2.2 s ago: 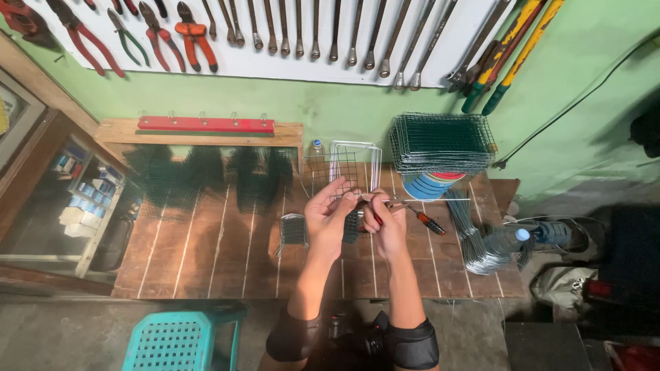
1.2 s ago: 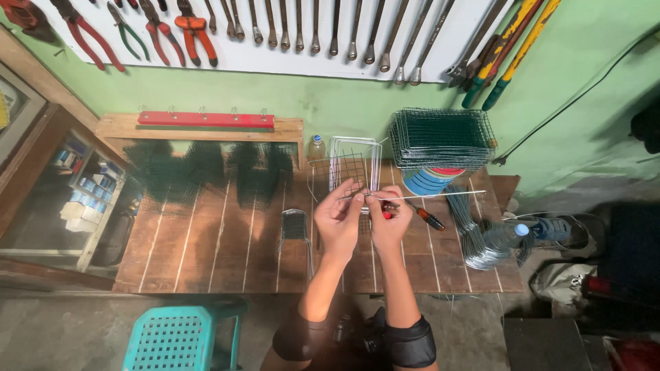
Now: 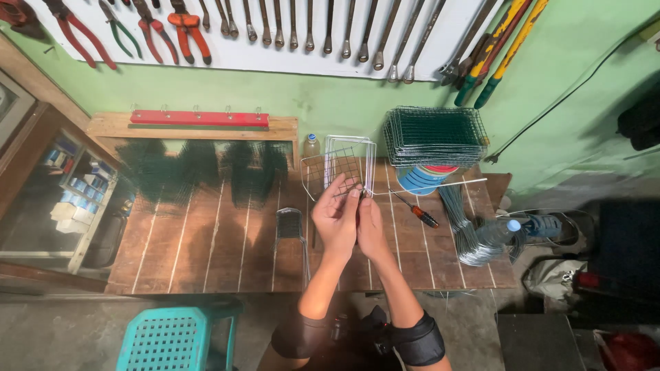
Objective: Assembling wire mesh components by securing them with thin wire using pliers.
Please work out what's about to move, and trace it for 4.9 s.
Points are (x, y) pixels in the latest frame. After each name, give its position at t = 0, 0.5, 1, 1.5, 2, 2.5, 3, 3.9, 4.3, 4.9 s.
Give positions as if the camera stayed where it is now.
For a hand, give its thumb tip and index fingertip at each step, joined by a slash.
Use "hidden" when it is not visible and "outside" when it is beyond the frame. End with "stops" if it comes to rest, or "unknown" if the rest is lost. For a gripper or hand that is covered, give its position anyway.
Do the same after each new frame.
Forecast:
wire mesh panel with bent wire frame: (333, 173) (334, 174) (343, 191) (345, 178) (351, 179) (347, 182) (349, 177) (358, 183) stops
small red-handled pliers: (366, 198) (366, 198) (376, 194) (387, 189) (395, 191) (375, 199) (394, 194) (401, 196) (406, 198) (407, 200)
left hand: (356, 193)/(345, 175) (356, 193)/(349, 176) (352, 192)/(355, 185) (361, 198)/(355, 176) (368, 201)/(365, 178) (362, 195)/(360, 182) (366, 198)/(359, 176) (369, 204)/(368, 183) (374, 206)/(374, 187) (375, 207)/(375, 185)
right hand: (367, 197)/(348, 198) (368, 198)/(348, 201) (367, 194)/(350, 213) (369, 197)/(380, 187) (376, 201)/(386, 187) (370, 197)/(362, 201) (374, 204)/(383, 190) (381, 216)/(398, 202) (386, 219)/(406, 204) (388, 218)/(406, 206)

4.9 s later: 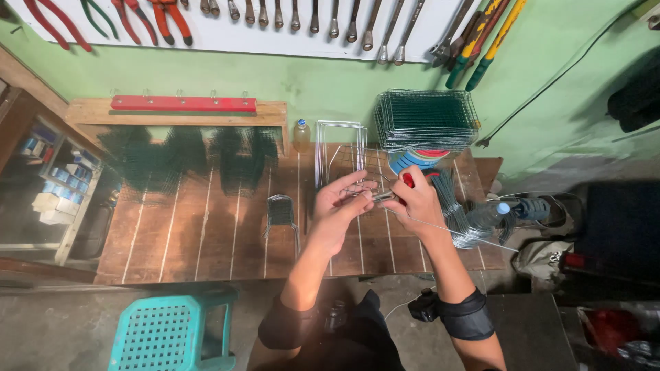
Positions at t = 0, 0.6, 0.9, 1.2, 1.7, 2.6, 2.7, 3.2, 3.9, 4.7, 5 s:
wire mesh panel with bent wire frame: (353, 173) (348, 178) (348, 178) (343, 177) (337, 157) (368, 172) (368, 172) (369, 173) (368, 174) (346, 153) (346, 152)
small red-handled pliers: (397, 187) (397, 196) (391, 200) (376, 197) (375, 192) (406, 190) (406, 191) (411, 192) (407, 194) (359, 186) (358, 181)
left hand: (366, 195)/(365, 172) (367, 195)/(363, 186) (366, 197)/(362, 194) (362, 193)/(358, 192) (352, 175)/(337, 152) (355, 187)/(355, 162) (356, 187)/(355, 163) (359, 193)/(359, 163) (358, 190)/(356, 164) (348, 177)/(341, 153) (346, 174)/(342, 154)
right hand: (378, 205)/(396, 193) (375, 198)/(389, 193) (375, 198)/(383, 202) (371, 193)/(370, 205) (362, 186)/(366, 175) (415, 171)/(411, 181) (416, 172)/(412, 181) (419, 172)/(416, 182) (416, 176)/(411, 183) (359, 184)/(358, 186) (357, 179)/(359, 191)

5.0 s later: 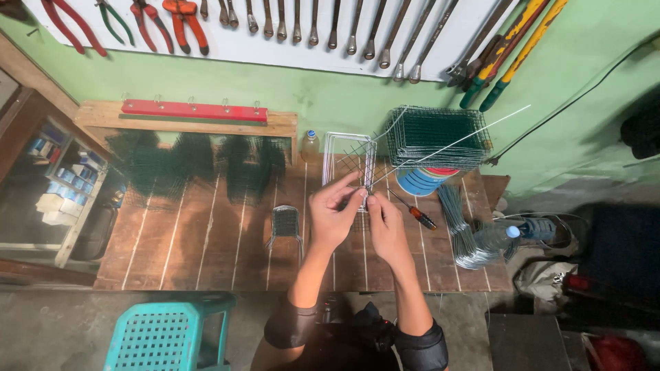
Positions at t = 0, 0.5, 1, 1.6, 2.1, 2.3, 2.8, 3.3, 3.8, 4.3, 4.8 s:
wire mesh panel with bent wire frame: (362, 170) (359, 173) (361, 183) (365, 183) (363, 178) (358, 169) (365, 174) (363, 174) (354, 174) (347, 170) (353, 176)
small red-handled pliers: (372, 200) (374, 201) (387, 191) (378, 205) (375, 206) (393, 206) (402, 207) (403, 210) (399, 214) (369, 206) (370, 202)
left hand: (361, 193)/(358, 171) (358, 196)/(356, 175) (360, 208)/(358, 178) (364, 201)/(362, 183) (360, 194)/(357, 175) (356, 194)/(350, 172) (355, 192)/(352, 172) (367, 202)/(360, 171) (363, 196)/(354, 177) (355, 195)/(350, 174) (360, 197)/(355, 179)
right hand: (372, 197)/(372, 210) (368, 200)/(370, 197) (365, 210)/(379, 191) (371, 201)/(376, 204) (364, 202)/(371, 199) (375, 197)/(386, 194) (404, 188)/(402, 191) (398, 193)/(394, 198) (390, 197)/(387, 198) (369, 206)/(362, 201) (371, 200)/(357, 200)

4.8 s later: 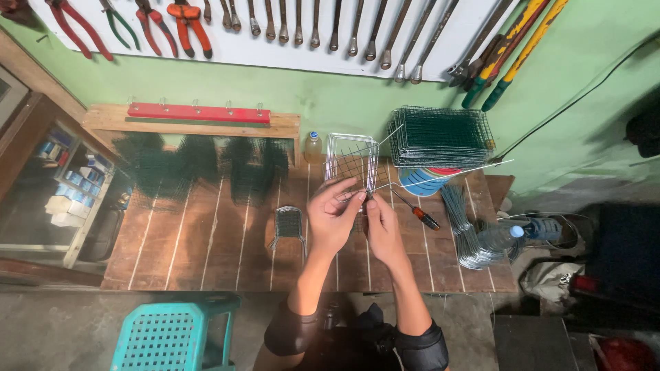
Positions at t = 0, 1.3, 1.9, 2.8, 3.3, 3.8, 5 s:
wire mesh panel with bent wire frame: (353, 175) (359, 185) (359, 189) (363, 186) (363, 181) (360, 180) (366, 183)
small red-handled pliers: (370, 201) (389, 196) (375, 208) (394, 202) (385, 214) (393, 211) (395, 199)
right hand: (371, 200)/(357, 200) (371, 211)/(378, 189) (368, 201)/(365, 212) (378, 217)/(388, 204) (368, 212)/(382, 207) (379, 205)/(382, 196) (381, 190)/(382, 202)

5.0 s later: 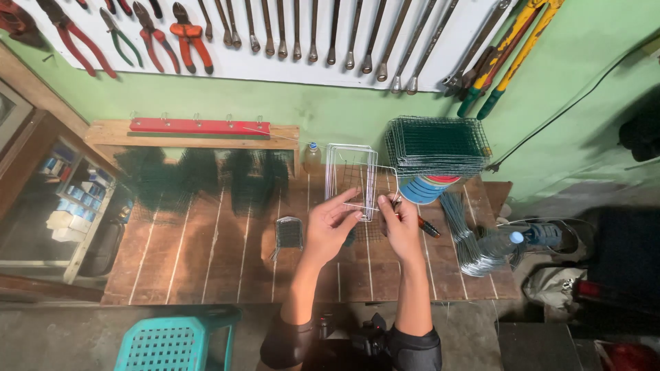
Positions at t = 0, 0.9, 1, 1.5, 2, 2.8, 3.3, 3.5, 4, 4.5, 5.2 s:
wire mesh panel with bent wire frame: (367, 192) (368, 194) (365, 195) (349, 189) (348, 188) (360, 191) (365, 197) (366, 194) (359, 195) (363, 201) (364, 196)
small red-handled pliers: (396, 207) (407, 215) (400, 215) (365, 215) (362, 212) (377, 211) (382, 205) (379, 210) (372, 225) (376, 223) (378, 229)
left hand: (359, 215)/(356, 190) (343, 206)/(340, 188) (353, 218)/(358, 198) (351, 210)/(349, 188) (352, 209)/(349, 188) (356, 214)/(354, 187) (359, 221)/(363, 195) (361, 221)/(361, 193) (356, 217)/(356, 193) (361, 224)/(359, 198) (358, 220)/(356, 193)
right hand: (381, 199)/(383, 211) (390, 203)/(391, 213) (381, 208)/(385, 217) (364, 219)/(362, 227) (362, 213)/(354, 225) (368, 217)/(371, 208) (369, 229)/(372, 207) (364, 220)/(373, 210) (363, 224)/(368, 226) (369, 228)/(364, 215) (367, 224)/(372, 222)

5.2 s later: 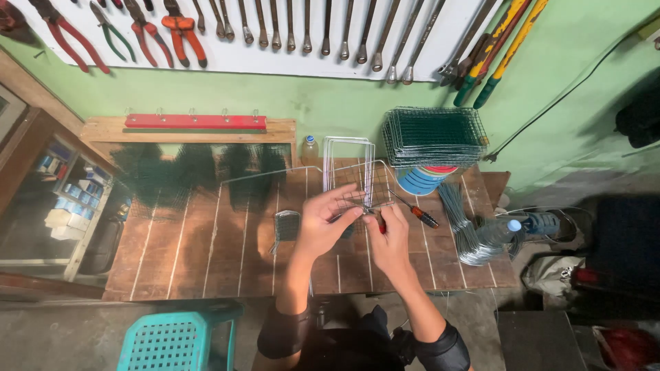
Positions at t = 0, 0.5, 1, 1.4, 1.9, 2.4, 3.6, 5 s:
wire mesh panel with bent wire frame: (363, 187) (368, 193) (367, 190) (370, 186) (376, 178) (371, 179) stops
small red-handled pliers: (377, 220) (384, 206) (388, 210) (391, 214) (407, 199) (398, 205) (391, 207) (391, 206)
left hand: (357, 211)/(355, 184) (359, 217)/(366, 191) (363, 216)/(362, 190) (363, 211)/(361, 186) (355, 204)/(355, 178) (355, 200)/(355, 183) (345, 198)/(335, 178) (349, 204)/(347, 180)
right hand: (366, 215)/(371, 213) (372, 229)/(379, 210) (370, 220)/(383, 213) (365, 223)/(387, 203) (391, 189)/(393, 198) (389, 190)/(389, 203) (377, 196)/(377, 205) (378, 192)/(380, 206)

